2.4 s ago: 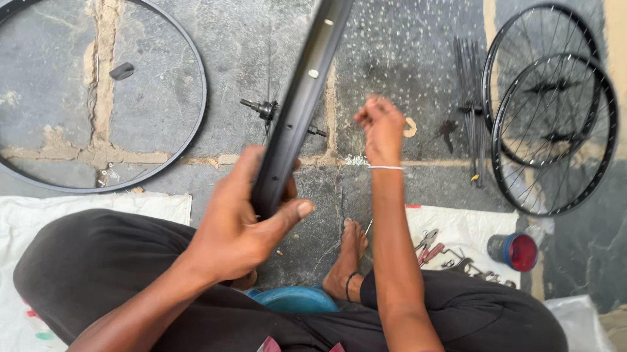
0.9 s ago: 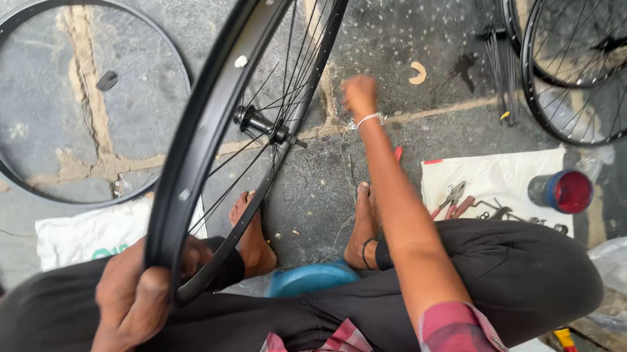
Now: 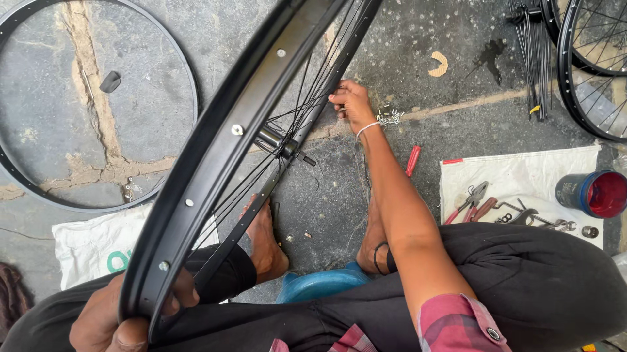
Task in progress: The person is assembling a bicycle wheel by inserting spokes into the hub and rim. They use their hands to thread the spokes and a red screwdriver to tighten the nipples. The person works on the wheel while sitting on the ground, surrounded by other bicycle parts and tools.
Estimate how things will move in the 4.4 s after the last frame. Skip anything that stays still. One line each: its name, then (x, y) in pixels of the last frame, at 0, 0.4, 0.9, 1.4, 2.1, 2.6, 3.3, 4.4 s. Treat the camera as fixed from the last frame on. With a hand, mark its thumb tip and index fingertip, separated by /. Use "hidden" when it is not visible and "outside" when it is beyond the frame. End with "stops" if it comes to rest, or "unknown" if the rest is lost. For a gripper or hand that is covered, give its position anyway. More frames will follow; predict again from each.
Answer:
partly laced black bicycle wheel: (257, 147) (255, 143) (258, 145) (257, 140) (255, 161) (236, 150) (265, 115) (220, 232)
left hand: (136, 316)/(170, 302) (131, 315)/(168, 299) (131, 316)/(170, 296) (124, 321)/(169, 298) (127, 329)/(169, 307) (99, 346)/(141, 310) (222, 92)/(239, 120) (125, 203)/(187, 196)
right hand: (331, 98)/(333, 90) (328, 93)/(329, 89) (344, 62)/(344, 54) (364, 23)/(365, 8) (376, 7)/outside (312, 138)/(310, 134) (294, 163)/(291, 160) (319, 146)/(316, 140)

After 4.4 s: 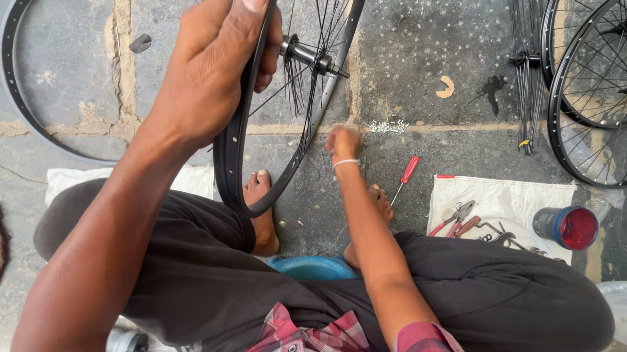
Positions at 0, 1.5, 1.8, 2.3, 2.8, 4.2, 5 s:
partly laced black bicycle wheel: (292, 78) (285, 79) (282, 78) (291, 75) (295, 79) (276, 69) (321, 99)
left hand: (255, 6)/(269, 54) (173, 142)/(197, 167) (165, 146)/(195, 153) (178, 141)/(198, 173) (187, 145)/(209, 169) (194, 129)/(213, 152) (212, 121)/(211, 132)
right hand: (334, 133)/(333, 128) (365, 54)/(369, 50) (366, 52)/(368, 45) (388, 21)/(391, 5) (389, 22)/(391, 10) outside (266, 120)/(265, 144)

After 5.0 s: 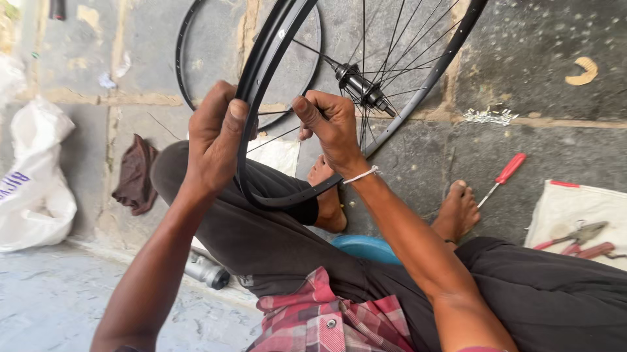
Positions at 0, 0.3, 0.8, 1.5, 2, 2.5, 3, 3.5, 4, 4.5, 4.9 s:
partly laced black bicycle wheel: (353, 88) (350, 88) (352, 88) (354, 85) (351, 85) (347, 77) (357, 81) (325, 74) (356, 105) (353, 96) (351, 92)
left hand: (239, 104)/(249, 116) (228, 104)/(238, 127) (227, 104)/(243, 121) (238, 110)/(245, 118) (253, 124)/(270, 85) (267, 110)/(298, 85) (240, 82)/(294, 104) (246, 109)/(262, 140) (243, 132)/(256, 160) (242, 141)/(271, 141) (245, 144)/(259, 166)
right hand: (301, 109)/(306, 132) (292, 112)/(302, 135) (295, 112)/(303, 136) (296, 113)/(304, 137) (303, 117)/(306, 141) (309, 113)/(305, 134) (312, 109)/(312, 130) (450, 58)/(453, 52) (417, 98)/(418, 98) (441, 73)/(440, 65) (460, 29)/(465, 23)

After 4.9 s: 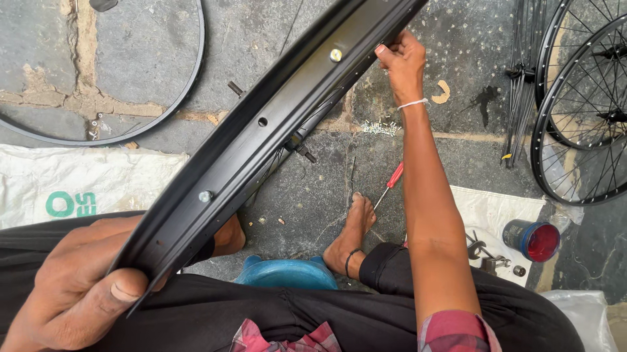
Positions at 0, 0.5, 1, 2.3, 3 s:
partly laced black bicycle wheel: (274, 132) (273, 130) (272, 126) (321, 196) (320, 219)
left hand: (139, 277)/(163, 275) (130, 274)/(175, 261) (131, 268)/(177, 255) (203, 287)/(220, 193) (199, 307)/(216, 203)
right hand: (377, 47)/(381, 40) (375, 47)/(380, 34) (375, 45)/(381, 31) (229, 219)/(193, 220) (224, 278)/(186, 240)

